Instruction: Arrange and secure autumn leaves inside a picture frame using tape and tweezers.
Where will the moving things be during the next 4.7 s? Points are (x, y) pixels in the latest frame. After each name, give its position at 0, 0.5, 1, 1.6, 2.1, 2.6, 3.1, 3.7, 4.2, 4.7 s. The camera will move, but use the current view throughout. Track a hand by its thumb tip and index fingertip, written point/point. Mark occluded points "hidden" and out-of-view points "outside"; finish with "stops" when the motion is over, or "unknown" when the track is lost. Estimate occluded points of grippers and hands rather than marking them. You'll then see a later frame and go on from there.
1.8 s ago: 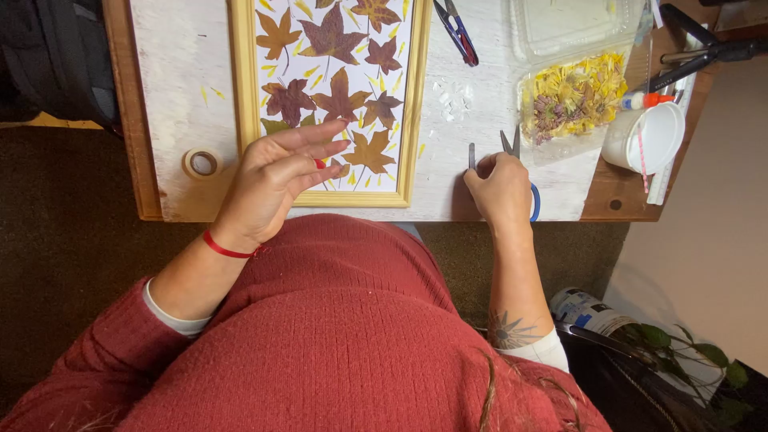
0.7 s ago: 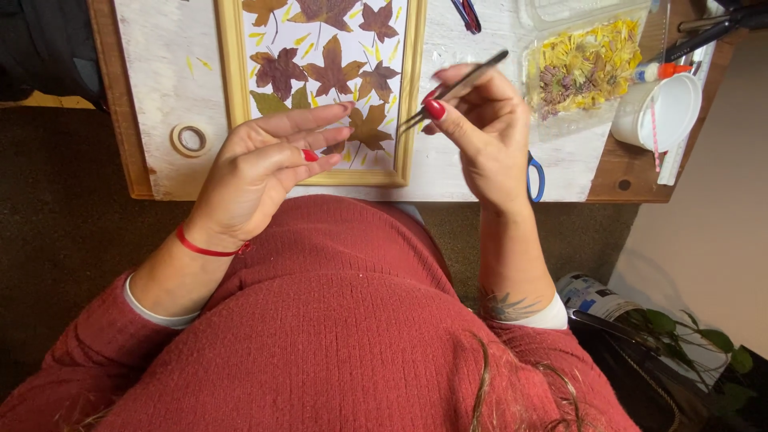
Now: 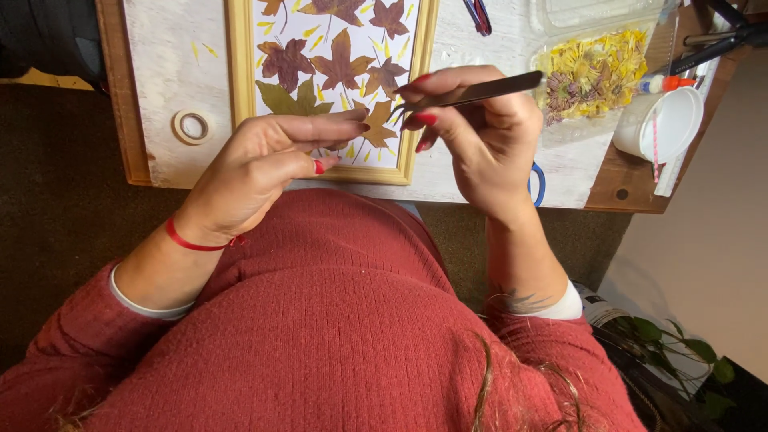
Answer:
metal tweezers: (470, 94) (381, 73) (362, 87) (453, 18) (419, 30) (408, 34) (407, 34) (405, 35) (408, 35) (513, 72)
left hand: (320, 162)/(355, 130) (308, 159)/(348, 131) (308, 158)/(346, 136) (306, 141)/(336, 114) (322, 112)/(334, 88) (345, 119)/(349, 75) (355, 137)/(362, 72) (359, 142)/(364, 71) (358, 140)/(365, 71) (358, 162)/(367, 106)
right hand: (432, 104)/(436, 74) (370, 100)/(377, 95) (359, 112)/(363, 106) (425, 47)/(422, 48) (402, 34)/(405, 27) (393, 37)/(400, 32) (394, 36)/(399, 30) (391, 38)/(396, 32) (396, 38)/(402, 32) (503, 73)/(508, 65)

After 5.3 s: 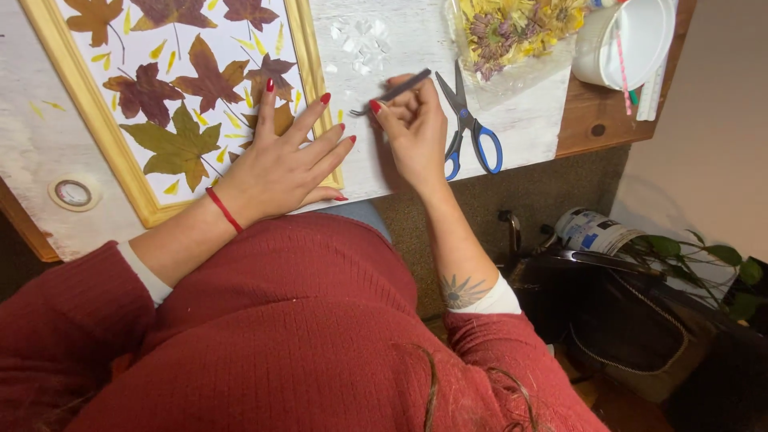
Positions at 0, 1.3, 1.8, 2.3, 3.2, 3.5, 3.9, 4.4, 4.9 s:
metal tweezers: (394, 92) (364, 80) (362, 136) (355, 138) (368, 126) (339, 93) (314, 91) (299, 34) (299, 36)
small yellow petal: (340, 116) (340, 116) (340, 116) (328, 119) (280, 118) (264, 126) (245, 132) (225, 51) (219, 55)
left hand: (341, 200)/(348, 139) (343, 207)/(342, 149) (300, 167)/(300, 152) (288, 154)/(285, 136) (272, 124)/(271, 92) (271, 133)/(264, 89) (258, 144)/(250, 96) (189, 111)/(170, 83) (217, 110)/(223, 78)
right hand: (381, 107)/(393, 84) (353, 100)/(360, 86) (354, 136)/(361, 130) (348, 137)/(353, 131) (344, 135)/(359, 115) (324, 111)/(332, 81) (298, 110)/(305, 86) (283, 43)/(293, 27) (282, 44)/(293, 29)

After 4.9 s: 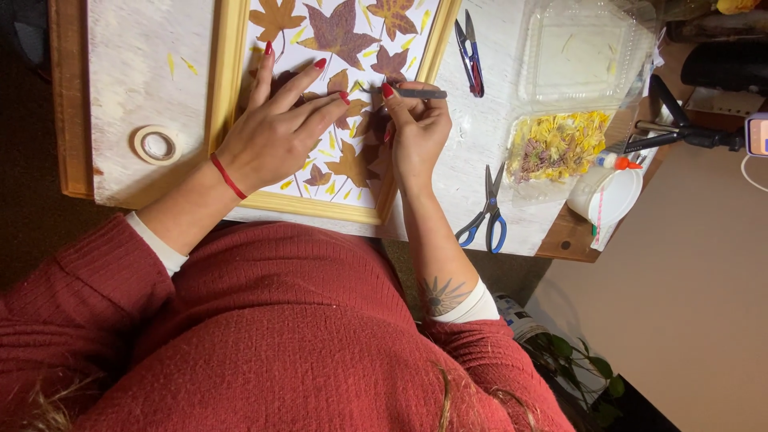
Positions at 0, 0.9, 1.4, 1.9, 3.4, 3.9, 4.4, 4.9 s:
metal tweezers: (406, 92) (409, 90) (448, 107) (457, 121) (476, 135) (482, 144) (484, 148) (465, 127)
small yellow petal: (356, 86) (365, 87) (380, 90) stops
left hand: (322, 122)/(342, 101) (350, 150)/(356, 97) (357, 156)/(358, 96) (367, 164)/(363, 93) (350, 157)/(355, 83) (340, 146)/(327, 58) (192, 159)/(178, 120) (183, 153)/(181, 126)
right hand: (390, 93)/(403, 86) (390, 91)/(402, 84) (435, 107)/(444, 99) (445, 115)/(455, 113) (465, 131)/(475, 127) (470, 140)/(480, 136) (473, 151)/(480, 143) (450, 131)/(467, 115)

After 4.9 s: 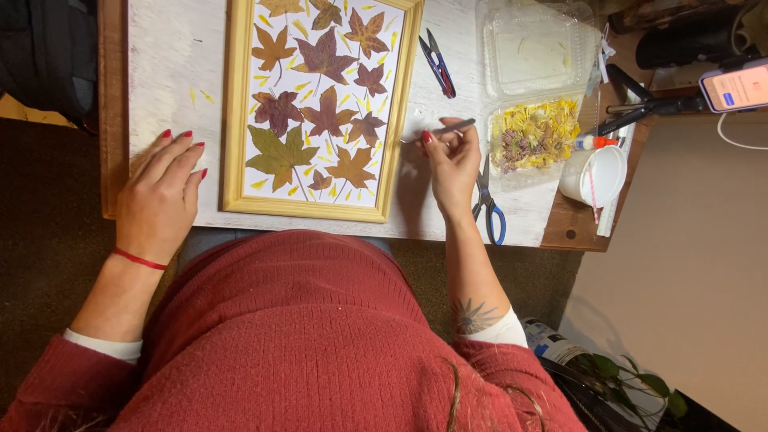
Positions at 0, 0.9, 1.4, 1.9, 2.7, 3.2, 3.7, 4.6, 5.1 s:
metal tweezers: (440, 131) (401, 56) (435, 153) (422, 164) (429, 160) stops
roll of white tape: (181, 155) (181, 155) (181, 155) (172, 154) (343, 203) (343, 210) (334, 207) (350, 222) (348, 189)
left hand: (200, 172)/(199, 149) (315, 151)/(314, 123) (193, 171)/(177, 140) (178, 169)/(167, 148) (329, 227)/(344, 180) (336, 237)/(356, 189) (329, 233)/(352, 197) (340, 247)/(358, 211) (336, 211)/(347, 182)
right hand: (428, 137)/(440, 121) (394, 79)/(404, 48) (430, 168)/(436, 159) (421, 178)/(431, 169) (362, 222)/(374, 204) (359, 230)/(371, 215) (357, 223)/(368, 215) (439, 170)/(439, 163) (473, 216)/(498, 198)

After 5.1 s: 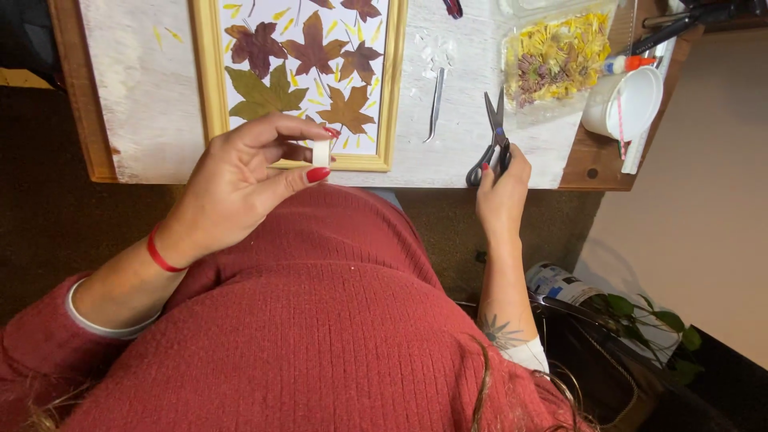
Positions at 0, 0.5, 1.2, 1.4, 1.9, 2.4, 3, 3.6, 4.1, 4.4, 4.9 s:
metal tweezers: (436, 104) (436, 104) (436, 104) (436, 104) (433, 81) (455, 69) outside outside outside outside outside
roll of white tape: (320, 152) (320, 147) (296, 134) (292, 121) (317, 105) (321, 110) (340, 102) hidden hidden hidden hidden
left hand: (318, 175)/(327, 139) (316, 168)/(323, 131) (294, 151)/(302, 118) (293, 146)/(304, 115) (323, 127)/(332, 73) (331, 138)/(338, 98) (342, 121)/(349, 83) (346, 107)/(348, 72) (347, 109)/(348, 71) (343, 100)/(345, 81) (333, 105)/(336, 76)
right hand: (484, 167)/(513, 145) (480, 172)/(514, 148) (481, 171)/(517, 147) (482, 171)/(513, 146) (430, 101)/(446, 102) (460, 99)/(468, 92) (452, 42)/(457, 30) outside (338, 3)/outside (333, 6)/outside outside

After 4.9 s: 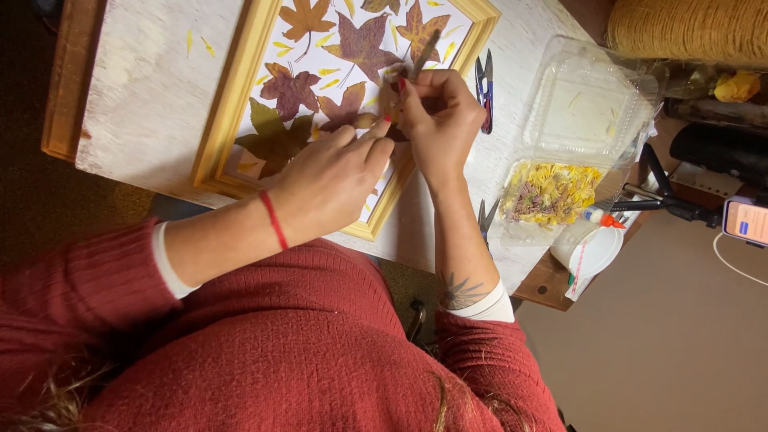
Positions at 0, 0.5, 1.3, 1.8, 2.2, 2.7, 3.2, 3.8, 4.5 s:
metal tweezers: (418, 65) (404, 68) (474, 89) (454, 170) (450, 171) (448, 173) (419, 190) (479, 177) (459, 190)
roll of white tape: hidden (352, 181) (343, 173) (356, 177) (356, 178) (355, 183) (351, 185) (364, 181) (384, 187)
small yellow petal: hidden hidden hidden (424, 181) (421, 180) (422, 180) hidden hidden (447, 185)
left hand: (361, 171)/(374, 147) (351, 195)/(359, 160) (344, 191)/(349, 143) (359, 196)/(374, 161) (354, 194)/(379, 165) (356, 201)/(376, 172) (352, 201)/(376, 176) (362, 202)/(379, 174) (375, 209)/(399, 177)
right hand: (406, 81)/(416, 82) (396, 81)/(408, 81) (456, 99)/(464, 104) (436, 173)/(445, 175) (429, 173)/(439, 174) (430, 172)/(440, 175) (415, 184)/(427, 186) (471, 180)/(473, 180) (464, 203)/(471, 202)

